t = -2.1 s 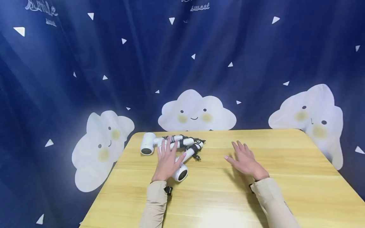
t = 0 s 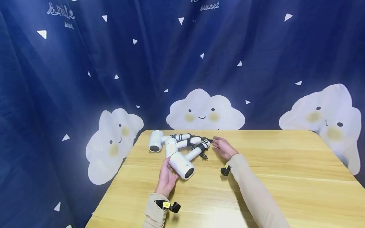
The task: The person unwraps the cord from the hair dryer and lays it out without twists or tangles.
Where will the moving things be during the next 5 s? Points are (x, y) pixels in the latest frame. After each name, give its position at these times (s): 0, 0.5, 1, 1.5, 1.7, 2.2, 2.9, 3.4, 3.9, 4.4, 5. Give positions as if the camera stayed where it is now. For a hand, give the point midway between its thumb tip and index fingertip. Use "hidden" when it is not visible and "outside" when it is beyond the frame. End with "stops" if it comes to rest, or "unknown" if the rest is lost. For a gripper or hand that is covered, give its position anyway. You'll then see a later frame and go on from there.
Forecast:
white hair dryer with black cord: (189, 157) (189, 157) (190, 159) (193, 159) (194, 159) (197, 157) (202, 150) (205, 148) (204, 147) stops
right hand: (212, 139) (213, 140) (216, 142) (220, 146) (222, 146) (225, 147) (232, 143) (235, 142) (235, 142) (234, 141) (232, 142)

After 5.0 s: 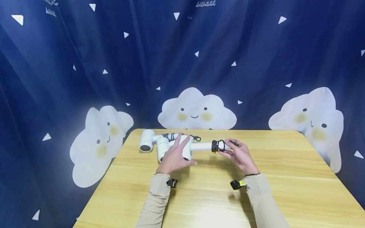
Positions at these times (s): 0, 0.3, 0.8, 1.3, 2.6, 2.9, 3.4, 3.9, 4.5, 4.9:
right hand: (225, 142) (224, 142) (223, 143) (223, 144) (222, 147) (222, 147) (226, 141) (226, 149) (223, 156) (227, 147)

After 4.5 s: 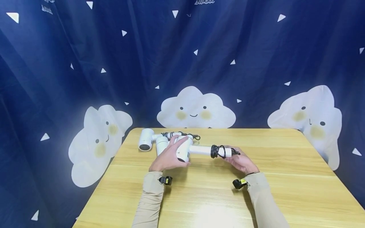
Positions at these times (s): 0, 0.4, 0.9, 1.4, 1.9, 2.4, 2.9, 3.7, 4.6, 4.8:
right hand: (223, 155) (227, 146) (229, 142) (229, 142) (230, 143) (229, 148) (229, 155) (229, 160) (232, 156) (233, 154)

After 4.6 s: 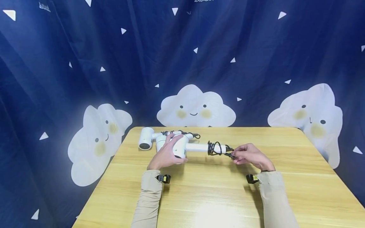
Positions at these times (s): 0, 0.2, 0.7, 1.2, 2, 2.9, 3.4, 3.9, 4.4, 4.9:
right hand: (232, 155) (233, 153) (235, 146) (236, 140) (236, 136) (234, 137) (231, 144) (231, 151) (223, 147) (224, 144)

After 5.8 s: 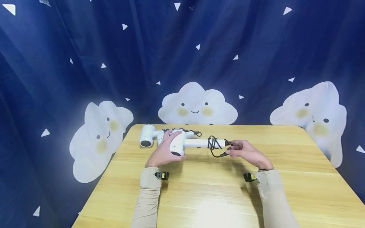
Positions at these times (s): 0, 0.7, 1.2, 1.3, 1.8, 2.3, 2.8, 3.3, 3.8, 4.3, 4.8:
right hand: (227, 147) (234, 146) (239, 137) (240, 137) (241, 132) (239, 131) (231, 135) (227, 136) (225, 140) (226, 148) (230, 152)

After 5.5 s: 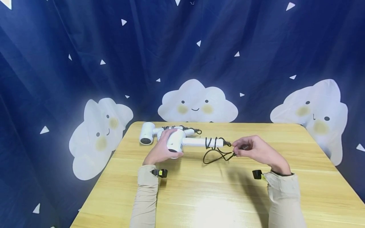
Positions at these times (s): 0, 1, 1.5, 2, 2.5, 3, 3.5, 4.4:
right hand: (234, 151) (227, 142) (228, 142) (227, 142) (226, 143) (226, 143) (227, 148) (237, 154)

